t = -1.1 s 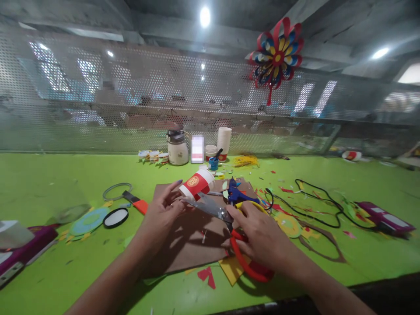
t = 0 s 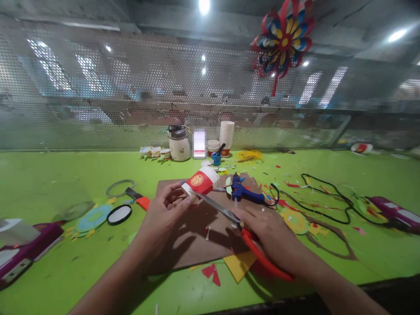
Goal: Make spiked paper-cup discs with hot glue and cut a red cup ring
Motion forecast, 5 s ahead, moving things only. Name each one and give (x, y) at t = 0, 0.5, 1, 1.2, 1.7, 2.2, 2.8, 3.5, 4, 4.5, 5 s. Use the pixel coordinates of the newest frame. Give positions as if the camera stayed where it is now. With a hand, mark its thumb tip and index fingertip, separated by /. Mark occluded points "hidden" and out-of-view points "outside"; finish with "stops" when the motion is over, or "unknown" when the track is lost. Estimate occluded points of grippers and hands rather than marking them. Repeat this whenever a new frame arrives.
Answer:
left hand: (197, 194)/(191, 185) (196, 193)/(188, 188) (196, 195)/(189, 186) (196, 196)/(188, 186) (196, 196)/(191, 187) (191, 192)/(189, 188) (193, 194)/(190, 193) (196, 195)/(189, 192) (195, 195)/(189, 191) (198, 195)/(191, 189) (188, 194)/(191, 191)
right hand: (245, 230)/(228, 216) (237, 234)/(227, 235) (233, 235)/(222, 234) (232, 240)/(224, 241) (232, 238)/(222, 231) (233, 237)/(223, 232) (231, 237)/(223, 239) (231, 237)/(224, 236) (232, 236)/(224, 235) (232, 235)/(224, 232) (232, 235)/(228, 233)

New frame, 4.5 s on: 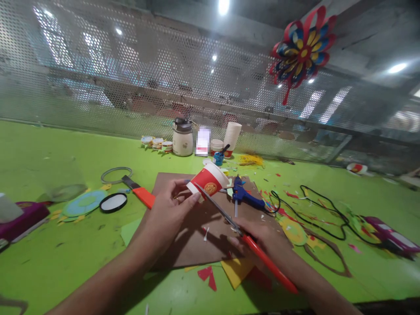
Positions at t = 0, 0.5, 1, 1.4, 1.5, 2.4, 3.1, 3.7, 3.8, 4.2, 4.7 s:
left hand: (203, 191)/(195, 184) (191, 190)/(195, 186) (193, 191)/(198, 188) (197, 191)/(194, 186) (198, 191)/(194, 187) (201, 192)/(196, 187) (204, 195)/(195, 185) (198, 191)/(196, 187) (198, 190)/(197, 188) (200, 191)/(195, 184) (203, 193)/(196, 185)
right hand: (232, 237)/(224, 234) (233, 238)/(227, 236) (233, 237)/(223, 233) (232, 236)/(226, 236) (232, 236)/(225, 234) (234, 235)/(223, 234) (232, 237)/(222, 232) (235, 236)/(229, 240) (235, 236)/(229, 240) (233, 236)/(224, 232) (234, 237)/(222, 229)

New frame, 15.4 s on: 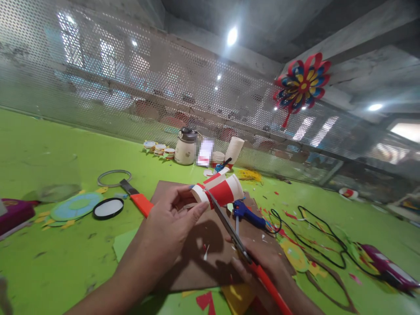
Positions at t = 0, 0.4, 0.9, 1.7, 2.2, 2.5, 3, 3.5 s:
red-handled scissors: (250, 259) (252, 257) (251, 256) (251, 254) (250, 251) (250, 257) (251, 266) (256, 276)
red and white paper cup: (220, 191) (221, 190) (220, 191) (220, 191) (217, 206) (227, 224) (227, 224) (233, 227)
white paper cup base with red edge: hidden hidden hidden hidden (200, 196) (192, 193) (190, 185) (219, 244)
left hand: (209, 198)/(200, 191) (208, 198)/(199, 191) (209, 199)/(199, 192) (210, 197)/(200, 192) (208, 195)/(197, 193) (198, 192)/(188, 187) (188, 178)/(191, 181) (228, 240)/(228, 229)

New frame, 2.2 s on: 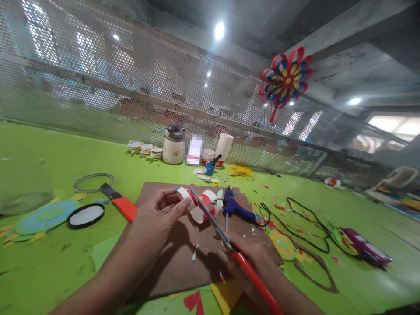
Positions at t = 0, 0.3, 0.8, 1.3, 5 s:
red-handled scissors: (232, 249) (234, 255) (236, 264) (239, 274) (238, 277)
red and white paper cup: (204, 206) (214, 222) (214, 222) (219, 225) (212, 151)
white paper cup base with red edge: (186, 197) (177, 194) (173, 186) (201, 245) (187, 190)
left hand: (193, 195)/(183, 194) (183, 193)/(173, 188) (170, 179)/(175, 182) (209, 241)/(212, 228) (181, 185)/(187, 182)

